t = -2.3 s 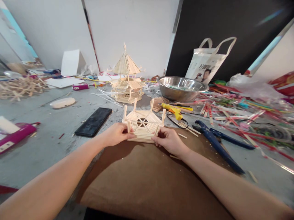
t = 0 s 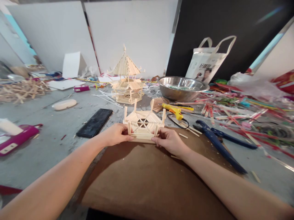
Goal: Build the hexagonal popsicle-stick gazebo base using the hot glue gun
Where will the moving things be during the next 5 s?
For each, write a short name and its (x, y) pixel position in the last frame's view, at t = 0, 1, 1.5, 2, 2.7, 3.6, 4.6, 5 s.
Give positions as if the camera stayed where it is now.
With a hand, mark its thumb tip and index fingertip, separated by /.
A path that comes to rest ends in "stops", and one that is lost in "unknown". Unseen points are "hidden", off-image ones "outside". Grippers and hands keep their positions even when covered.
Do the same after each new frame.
yellow hot glue gun: (174, 110) (174, 110) (174, 110) (174, 110) (172, 109) (178, 113) (154, 132) (155, 132)
right hand: (152, 140)/(152, 136) (152, 140)/(152, 138) (158, 135)/(157, 130) (205, 127)/(210, 126) (172, 111)/(174, 112) (184, 127)/(182, 126) (160, 144)/(160, 143) (161, 143)/(160, 141)

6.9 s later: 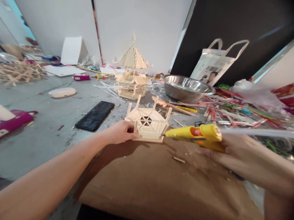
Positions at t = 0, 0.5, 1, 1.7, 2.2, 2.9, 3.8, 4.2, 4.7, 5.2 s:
yellow hot glue gun: (198, 134) (194, 134) (190, 133) (184, 134) (202, 125) (218, 116) (179, 112) stops

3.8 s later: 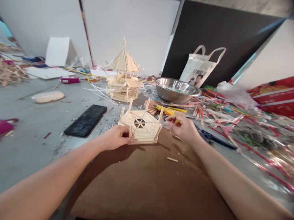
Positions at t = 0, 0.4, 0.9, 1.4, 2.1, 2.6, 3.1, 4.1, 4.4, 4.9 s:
right hand: (166, 121)/(166, 120) (150, 139)/(149, 133) (149, 138)/(149, 138) (149, 138)/(149, 138) (149, 138)/(148, 137) (149, 138)/(149, 138) (149, 138)/(149, 138) (150, 139)/(149, 138) (169, 118)/(165, 120) (168, 114)/(170, 116)

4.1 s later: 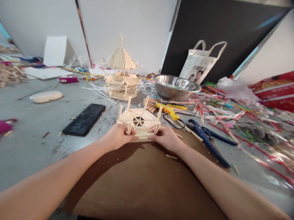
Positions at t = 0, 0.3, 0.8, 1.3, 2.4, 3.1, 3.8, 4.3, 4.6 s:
yellow hot glue gun: (169, 111) (169, 111) (168, 108) (197, 108) (170, 132) (169, 132) (189, 125) (188, 137) (182, 137)
right hand: (149, 137)/(147, 136) (168, 115)/(164, 118) (167, 112)/(170, 113) (188, 120)/(186, 115) (163, 147)/(158, 141) (163, 146)/(156, 139) (179, 138)/(176, 134) (187, 148)/(181, 142) (184, 146)/(177, 139)

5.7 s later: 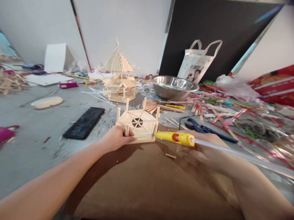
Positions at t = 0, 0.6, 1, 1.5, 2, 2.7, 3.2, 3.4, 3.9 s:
yellow hot glue gun: (177, 138) (177, 138) (197, 118) (169, 104) (164, 110) stops
right hand: (181, 146)/(172, 135) (181, 146)/(172, 136) (188, 128)/(189, 128) (166, 105)/(169, 111) (165, 127)/(163, 122) (151, 138)/(151, 134) stops

